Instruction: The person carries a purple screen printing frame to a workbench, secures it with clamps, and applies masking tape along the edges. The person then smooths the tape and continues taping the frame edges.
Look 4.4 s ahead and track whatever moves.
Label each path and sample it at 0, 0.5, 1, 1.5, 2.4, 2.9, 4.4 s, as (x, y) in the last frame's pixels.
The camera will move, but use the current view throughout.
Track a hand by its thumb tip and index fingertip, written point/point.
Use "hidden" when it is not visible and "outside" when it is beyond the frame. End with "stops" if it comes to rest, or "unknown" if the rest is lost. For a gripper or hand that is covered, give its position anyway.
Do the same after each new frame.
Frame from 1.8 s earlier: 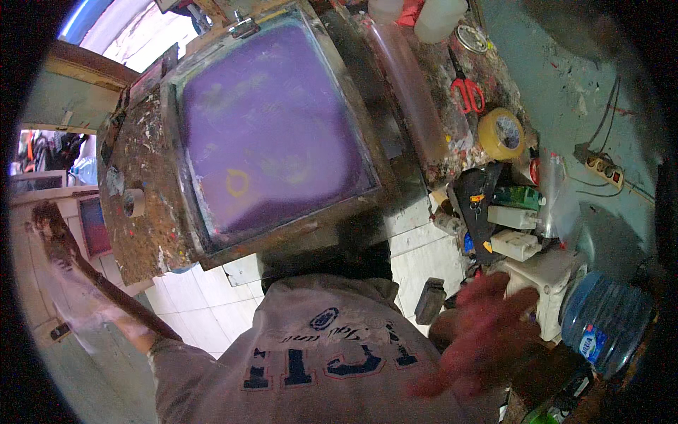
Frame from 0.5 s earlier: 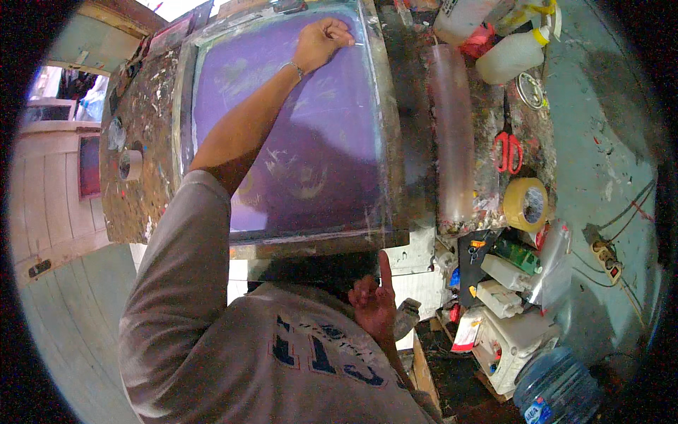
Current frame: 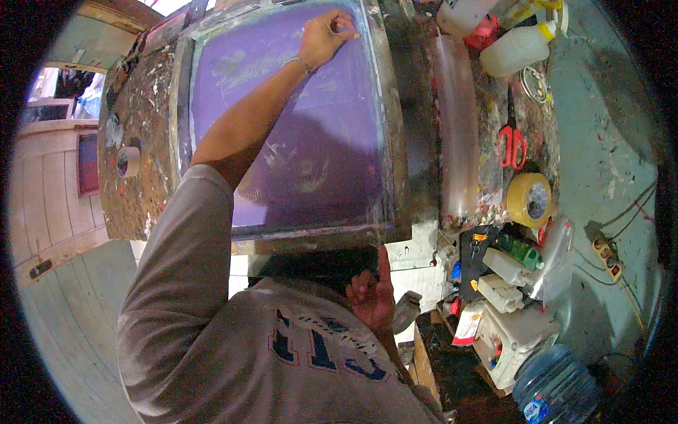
yellowish roll of clear tape: (529, 199) (529, 199) (529, 199) (529, 199) (529, 199) (529, 199) (515, 255)
left hand: (359, 33)/(346, 22) (379, 153)/(354, 91) (377, 184)/(362, 126) (390, 243)/(385, 199) (374, 213)/(373, 149) (359, 68)/(324, 10) (518, 168)/(519, 157)
right hand: (384, 283)/(380, 246) (377, 289)/(382, 245) (374, 282)/(379, 242) (373, 285)/(377, 261) (453, 278)/(449, 267) (467, 265)/(464, 262) (502, 272)/(513, 262)

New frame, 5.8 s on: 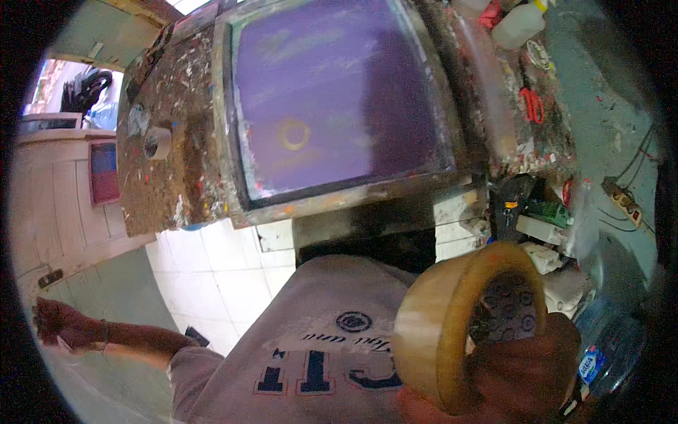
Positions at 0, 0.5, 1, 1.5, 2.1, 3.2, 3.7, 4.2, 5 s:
yellowish roll of clear tape: (466, 323) (497, 206) (550, 130) stops
strip of clear tape: (95, 397) (135, 400) (101, 358) (132, 353) (187, 275) (305, 130) (305, 133) (303, 132) (308, 141)
right hand: (431, 393)/(417, 381) (491, 221)/(492, 198) (535, 119)/(547, 93) (449, 345)/(479, 333) (376, 285)/(378, 262) (359, 243)/(344, 217) (358, 245)/(342, 217) (354, 250)/(340, 216) (340, 266)/(328, 221)

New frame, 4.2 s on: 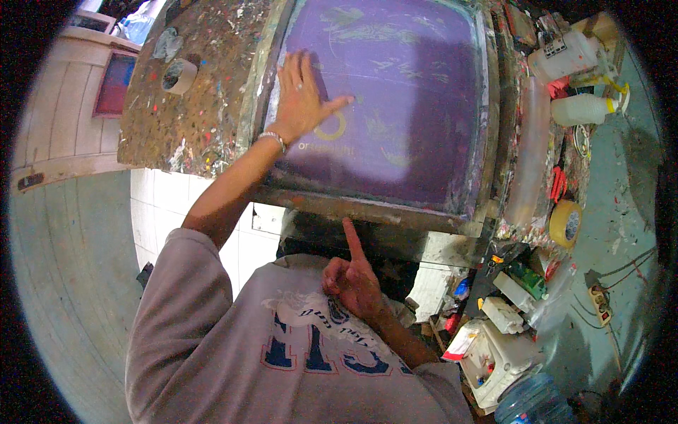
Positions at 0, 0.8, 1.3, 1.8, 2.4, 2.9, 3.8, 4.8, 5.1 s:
strip of clear tape: (344, 127) (347, 140) (352, 136) (354, 139) (352, 136) (348, 138) (347, 138) (349, 139) (352, 136)
left hand: (349, 100)/(306, 53) (350, 152)/(330, 88) (352, 177)/(350, 111) (355, 225)/(367, 171) (339, 231)/(347, 215) (352, 194)/(348, 173) (346, 194)/(351, 175) (353, 194)/(353, 172) (351, 194)/(351, 167)
right hand: (355, 269)/(346, 223) (337, 281)/(333, 225) (325, 288)/(321, 241) (344, 285)/(338, 249) (400, 276)/(393, 248) (420, 253)/(402, 237) (422, 252)/(403, 237) (437, 257)/(420, 236) (442, 257)/(426, 235)

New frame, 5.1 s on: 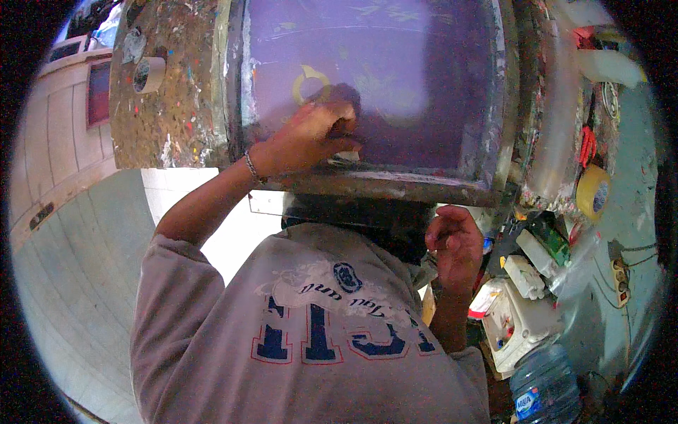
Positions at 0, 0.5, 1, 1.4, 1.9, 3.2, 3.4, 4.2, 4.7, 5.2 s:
yellowish roll of clear tape: (593, 192) (593, 192) (593, 192) (593, 192) (589, 174) (424, 267) (408, 257) (388, 271) (422, 352) (433, 354)
strip of clear tape: hidden hidden hidden hidden hidden hidden (385, 212) (205, 346) (211, 420) outside
left hand: (349, 162)/(345, 132) (356, 175)/(355, 147) (341, 198)/(342, 166) (340, 228)/(351, 189) (356, 236)/(362, 228) (418, 266)/(431, 250) (332, 214)/(344, 201) (70, 352)/(64, 349) (75, 381)/(77, 381) (73, 382)/(72, 382)
right hand: (452, 241)/(436, 207) (468, 257)/(460, 221) (486, 273)/(476, 232) (491, 256)/(488, 227) (593, 163)/(609, 160) (398, 288)/(457, 235) (383, 289)/(428, 233) (361, 322)/(362, 290) (343, 360)/(345, 332) (370, 342)/(374, 322)

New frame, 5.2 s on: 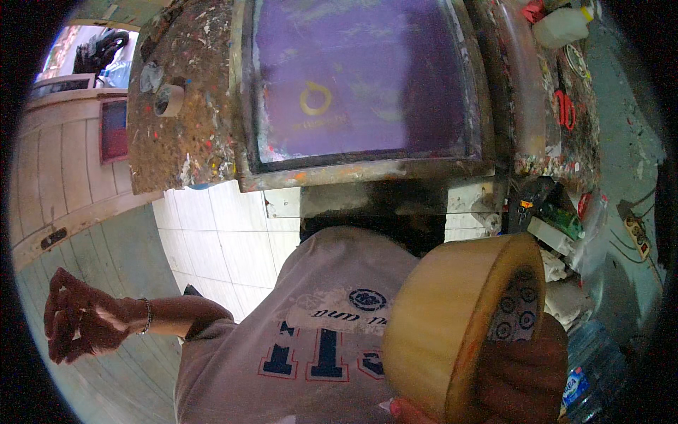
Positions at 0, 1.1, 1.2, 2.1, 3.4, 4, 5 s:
yellowish roll of clear tape: (464, 326) (581, 146) (584, 154) stops
strip of clear tape: (169, 408) (163, 363) (161, 376) (83, 277) (304, 101) (301, 104) (305, 107)
left hand: (65, 360)/(63, 359) (53, 294)/(60, 286) (50, 291)/(58, 287) (43, 175)/(45, 148) (300, 33)/(300, 32) (278, 36)/(278, 34) (282, 44)/(282, 39)
right hand: (395, 311)/(396, 294) (578, 136)/(589, 123) (596, 140)/(612, 123) (336, 323)/(336, 308) (293, 251)/(308, 182) (310, 245)/(322, 181) (312, 246)/(325, 181)

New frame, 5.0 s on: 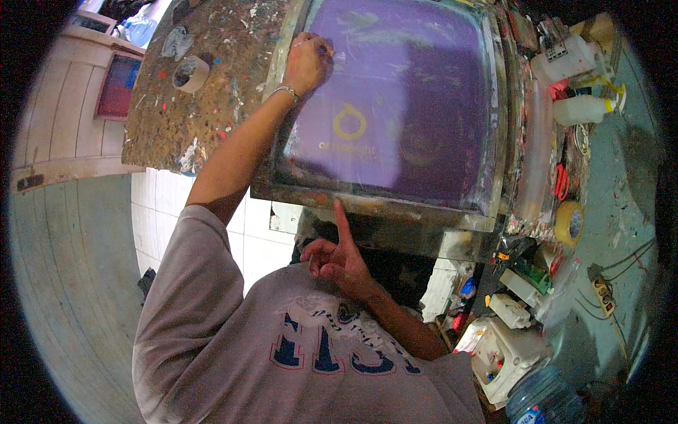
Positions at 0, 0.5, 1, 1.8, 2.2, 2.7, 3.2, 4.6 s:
yellowish roll of clear tape: (569, 223) (569, 223) (569, 223) (569, 223) (569, 223) (569, 223) (569, 223) (461, 288)
strip of clear tape: (338, 127) (341, 127) (340, 134) (338, 142) (335, 135) (338, 136) hidden hidden
left hand: (327, 54)/(328, 50) (345, 102)/(312, 65) (341, 121)/(308, 78) (343, 161)/(324, 89) (322, 175)/(349, 138) (323, 199)/(336, 177) (335, 227)/(348, 188) (460, 314)/(482, 272)
right hand: (324, 270)/(337, 205) (322, 263)/(337, 202) (321, 255)/(335, 199) (304, 268)/(303, 230) (327, 257)/(324, 231) (367, 249)/(362, 230) (415, 241)/(410, 222) (472, 301)/(476, 293)

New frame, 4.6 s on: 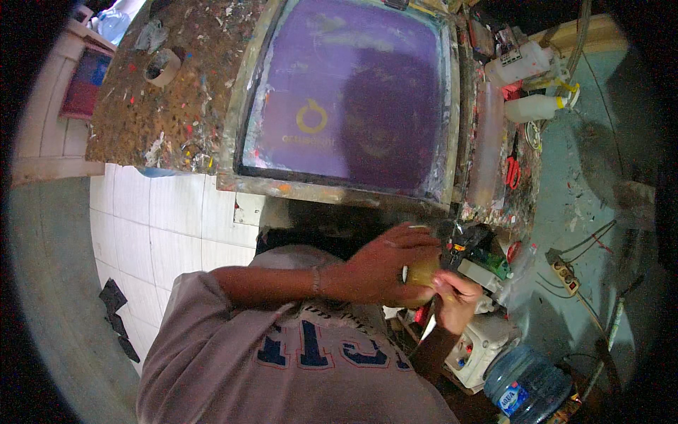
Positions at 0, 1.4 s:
yellowish roll of clear tape: (422, 270) (380, 273)
right hand: (434, 280)/(437, 272) (364, 309)/(353, 294)

